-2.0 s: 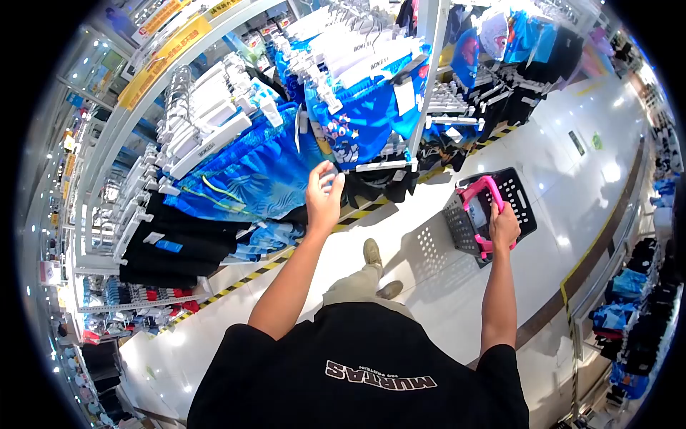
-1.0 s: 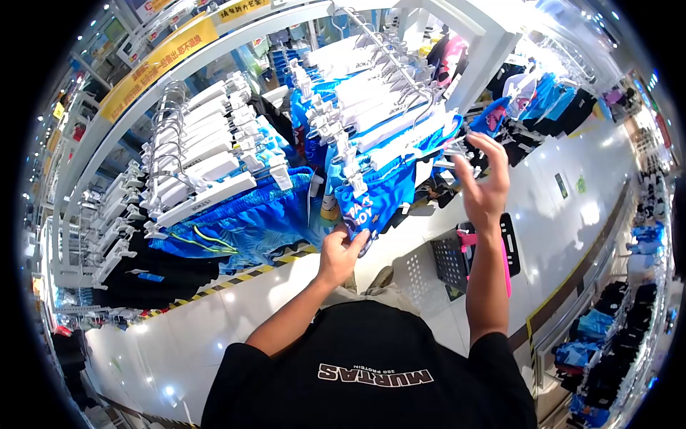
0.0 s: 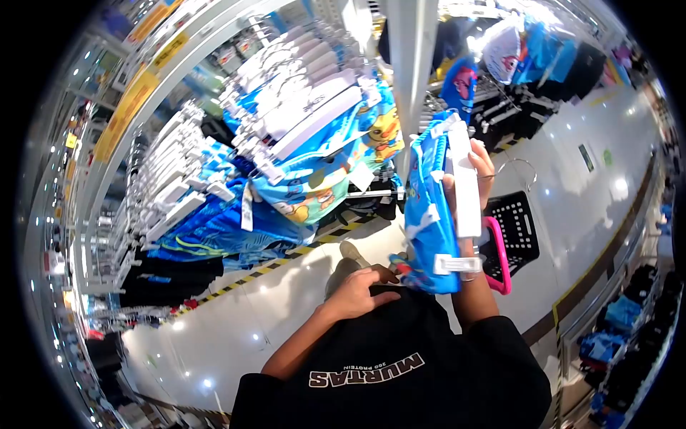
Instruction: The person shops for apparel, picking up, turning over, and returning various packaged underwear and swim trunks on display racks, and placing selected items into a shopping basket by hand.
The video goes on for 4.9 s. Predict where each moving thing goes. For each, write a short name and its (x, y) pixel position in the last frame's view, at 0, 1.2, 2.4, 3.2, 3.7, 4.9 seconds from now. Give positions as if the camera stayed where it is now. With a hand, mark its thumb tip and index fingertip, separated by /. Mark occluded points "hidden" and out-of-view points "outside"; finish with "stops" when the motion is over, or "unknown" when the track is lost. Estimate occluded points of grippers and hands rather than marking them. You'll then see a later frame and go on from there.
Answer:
blue space-print swim trunks on hanger: (434, 209) (442, 261) (444, 259) (437, 250) (440, 255) (451, 254)
left hand: (397, 295)/(394, 282) (413, 243)/(420, 239) (416, 255)/(421, 275) (420, 249)/(417, 270) (420, 251)/(412, 275) (381, 233)/(422, 260)
right hand: (439, 177)/(471, 152) (444, 218)/(446, 196) (443, 232)/(440, 212) (439, 229)/(434, 210) (440, 230)/(433, 212) (459, 215)/(445, 198)

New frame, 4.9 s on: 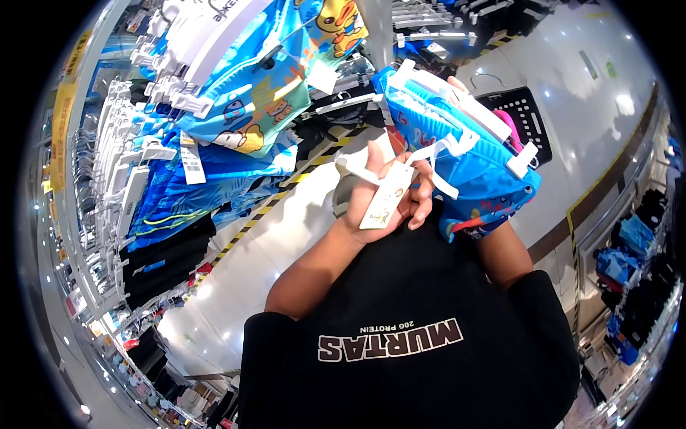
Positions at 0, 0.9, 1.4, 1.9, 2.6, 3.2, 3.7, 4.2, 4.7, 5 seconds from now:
black shopping basket with pink handle: (517, 127) (517, 127) (517, 127) (517, 127) (517, 127) (517, 127) (517, 127) (517, 127) (528, 137) (525, 140)
blue space-print swim trunks on hanger: (461, 156) (461, 162) (423, 145) (364, 145) (364, 109) (332, 105) (268, 93) (290, 82) stops
left hand: (360, 139)/(424, 168) (385, 157)/(442, 160) (384, 162)/(396, 154) (295, 144)/(316, 139) (426, 173)/(416, 156) (391, 179)/(392, 173) (331, 169)/(334, 162) (366, 174)/(372, 174) (431, 176)/(411, 190) (585, 345)/(584, 345)
right hand: (464, 104)/(441, 85) (468, 126)/(452, 98) (408, 112)/(425, 78) (401, 117)/(416, 94) (396, 104)/(421, 97) (361, 73)/(372, 43) (240, 48)/(233, 19) (456, 50)/(470, 27) (504, 136)/(513, 142) (508, 133)/(518, 140)

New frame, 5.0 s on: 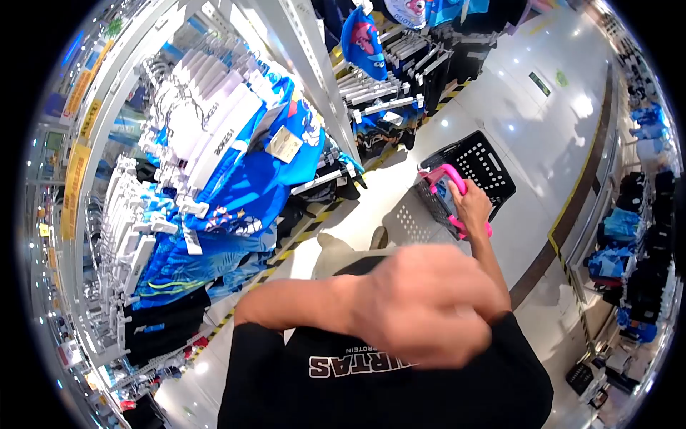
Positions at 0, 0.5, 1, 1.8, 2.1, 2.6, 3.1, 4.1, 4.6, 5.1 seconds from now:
black shopping basket with pink handle: (465, 184) (482, 167) (491, 139) (504, 27) (504, 27) (504, 27) (504, 27) (504, 27) (521, 74) (542, 72)
hanger with blue and white cartoon swim caps: (377, 27) (377, 27) (377, 27) (386, 3) (382, 8) (473, 17) (483, 28) outside stops
left hand: (482, 330)/(480, 330) (541, 412)/(530, 392) (527, 177)/(542, 157) (380, 13)/(371, 12) (391, 40)/(388, 42) (452, 66)/(449, 62) (482, 87)/(476, 81) (405, 116)/(405, 120) (454, 91)/(450, 95) (470, 15)/(464, 16)
right hand: (450, 183)/(463, 186) (482, 165)/(496, 170) (506, 142)/(519, 149) outside outside outside outside (471, 58)/(477, 46) (519, 105)/(528, 111) (530, 91)/(536, 94)

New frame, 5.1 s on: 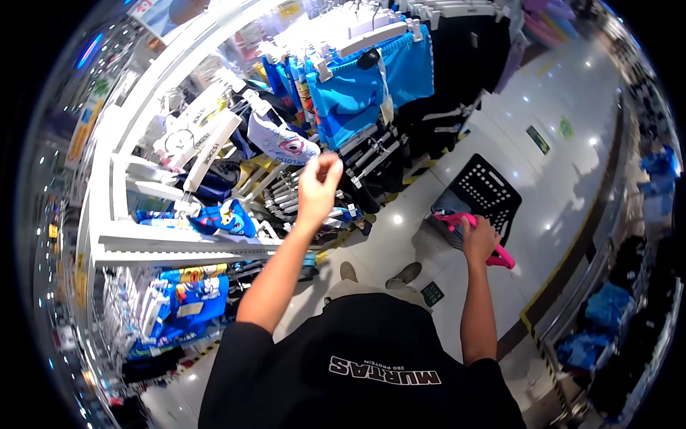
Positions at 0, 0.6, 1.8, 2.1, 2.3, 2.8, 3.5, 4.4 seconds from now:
black shopping basket with pink handle: (475, 206) (504, 184) (490, 142) stops
light blue cartoon swim trunks on hanger: (370, 86) (390, 85) (443, 141) (437, 165) (428, 152) (484, 144) (454, 130) (355, 88)
left hand: (339, 164)/(336, 161) (360, 85)/(345, 82) (414, 139)/(417, 139) (421, 157)/(420, 154) (434, 167)/(426, 139) (458, 197)/(455, 184) (444, 184)/(445, 174) (361, 138)/(358, 138)
right hand: (465, 220)/(476, 219) (491, 192)/(500, 183) (490, 137)/(512, 123) (448, 141)/(444, 115) (444, 124)/(448, 106) (478, 97)/(476, 87) (429, 84)/(434, 70) (375, 30)/(365, 11)

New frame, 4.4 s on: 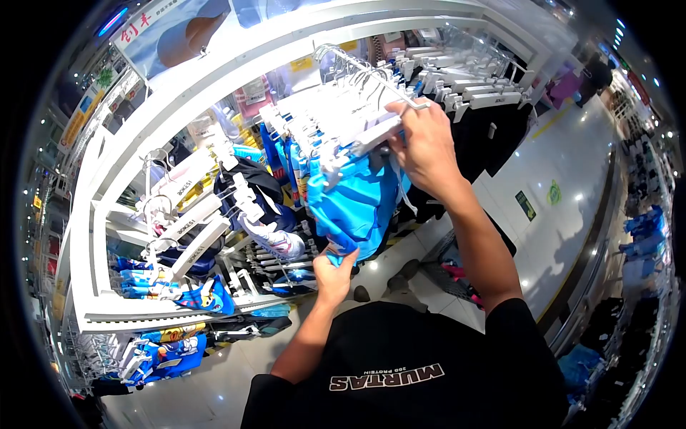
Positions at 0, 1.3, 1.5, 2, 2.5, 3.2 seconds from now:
black shopping basket with pink handle: (463, 268) (494, 250) (499, 245) (524, 225) (535, 209) (562, 187)
light blue cartoon swim trunks on hanger: (359, 193) (400, 170) stops
black swim trunks on hanger: (488, 137) (488, 137) (488, 137) (488, 137) (500, 144) (525, 153)
left hand: (356, 249)/(352, 246) (416, 279)/(415, 277) (437, 275)/(435, 273) (470, 137)/(449, 120) (507, 138)/(494, 139) (532, 149)/(523, 148)
right hand: (396, 135)/(391, 108) (492, 284)/(499, 282) (495, 278)/(502, 276) (519, 241)/(523, 241) (535, 212)/(538, 208) (560, 157)/(569, 142)

